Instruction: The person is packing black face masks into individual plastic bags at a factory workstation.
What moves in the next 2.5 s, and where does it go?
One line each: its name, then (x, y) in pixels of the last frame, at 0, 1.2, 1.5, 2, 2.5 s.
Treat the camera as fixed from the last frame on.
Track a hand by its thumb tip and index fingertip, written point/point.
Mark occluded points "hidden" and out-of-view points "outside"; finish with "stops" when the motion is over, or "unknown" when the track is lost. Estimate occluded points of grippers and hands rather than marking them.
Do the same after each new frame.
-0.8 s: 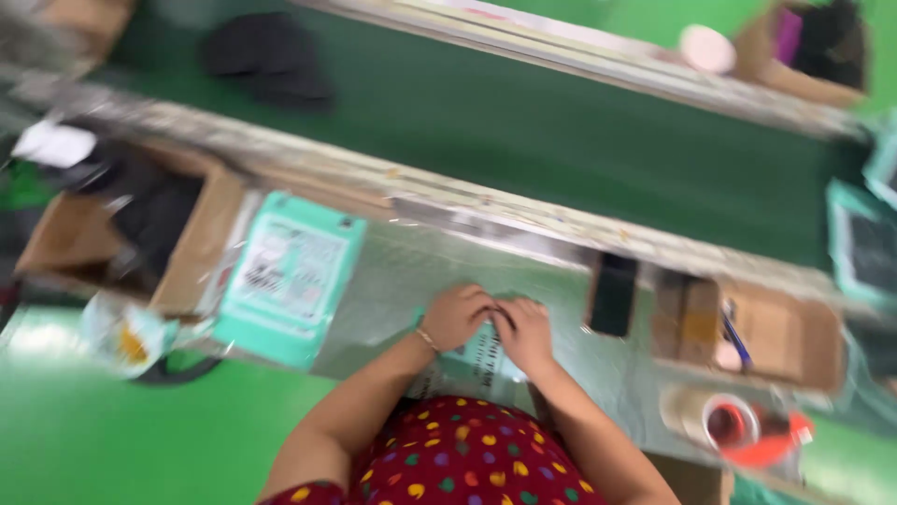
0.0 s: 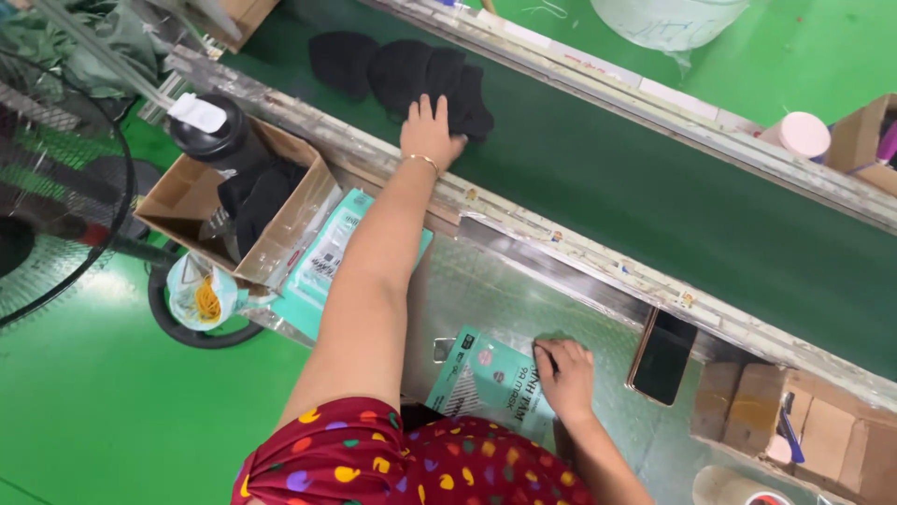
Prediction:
stack of black face masks: (428, 87) (532, 380) (542, 360) (573, 310) (568, 272)
teal plastic bag with white label: (334, 264) (334, 264) (351, 261) (363, 249) (415, 215)
left hand: (462, 141)/(442, 95) (492, 358)/(512, 333) (393, 232)/(394, 220) (400, 224)/(395, 213) (451, 217)/(454, 218)
right hand: (537, 352)/(539, 344) (532, 364)/(533, 342) (542, 373)/(537, 351) (558, 341)/(561, 333) (550, 312)/(553, 302)

